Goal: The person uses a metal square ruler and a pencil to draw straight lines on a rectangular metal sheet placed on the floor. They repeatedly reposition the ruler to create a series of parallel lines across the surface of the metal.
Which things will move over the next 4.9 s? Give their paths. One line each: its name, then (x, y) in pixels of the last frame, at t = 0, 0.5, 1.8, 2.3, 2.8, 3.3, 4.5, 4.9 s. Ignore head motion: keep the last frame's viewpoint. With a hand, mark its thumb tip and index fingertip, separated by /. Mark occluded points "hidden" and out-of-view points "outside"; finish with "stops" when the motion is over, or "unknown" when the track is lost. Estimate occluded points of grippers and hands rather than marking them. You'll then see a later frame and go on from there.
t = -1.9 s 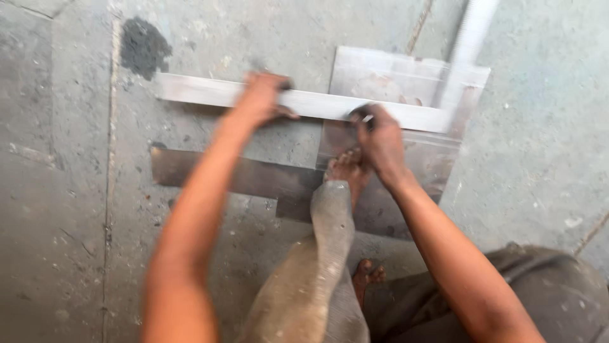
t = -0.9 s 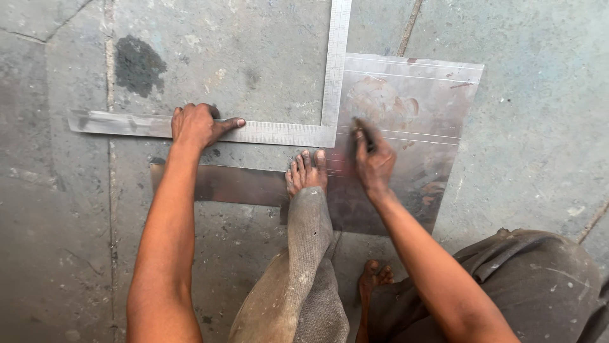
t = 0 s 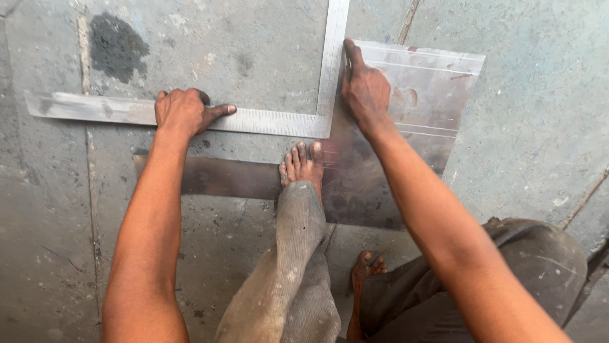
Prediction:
L-shaped metal square ruler: (240, 120) (239, 118) (229, 114) (225, 110) (257, 79) (358, 44) stops
small yellowish pencil: (346, 57) (354, 59) (349, 68) (369, 82) (391, 97) (415, 114) (405, 69) (400, 66)
left hand: (236, 112)/(205, 109) (236, 110)/(204, 109) (229, 108)/(191, 108) (229, 102)/(191, 104) (245, 87)/(214, 79) (340, 63)/(327, 26) (338, 61)/(331, 22) (339, 61)/(331, 23)
right hand: (347, 73)/(350, 47) (354, 74)/(358, 47) (348, 83)/(357, 54) (331, 130)/(335, 106) (394, 127)/(399, 108) (411, 121)/(416, 102) (404, 75)/(409, 64) (403, 69)/(404, 66)

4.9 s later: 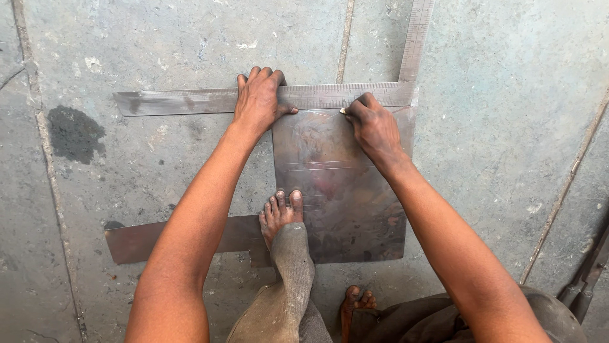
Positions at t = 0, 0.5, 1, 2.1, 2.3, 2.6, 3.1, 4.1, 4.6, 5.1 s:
L-shaped metal square ruler: (310, 97) (311, 98) (311, 94) (257, 134) (256, 134) (254, 133) (252, 139) (247, 139) (243, 135) (319, 23)
small yellowish pencil: (345, 112) (350, 129) (357, 109) (371, 101) (357, 100) (353, 128) (356, 126) (343, 103) (378, 159) (408, 207)
left hand: (296, 115)/(284, 87) (294, 114)/(283, 85) (294, 113)/(283, 84) (250, 131)/(224, 129) (251, 131)/(223, 130) (251, 131)/(222, 132) (246, 131)/(219, 137) (239, 133)/(213, 137) (234, 127)/(211, 133) (275, 74)/(262, 47)
right hand: (348, 114)/(349, 112) (352, 130)/(354, 127) (360, 111)/(361, 110) (371, 112)/(378, 93) (360, 111)/(362, 88) (356, 130)/(354, 108) (361, 133)/(362, 109) (346, 115)/(347, 90) (356, 128)/(357, 100) (413, 202)/(419, 184)

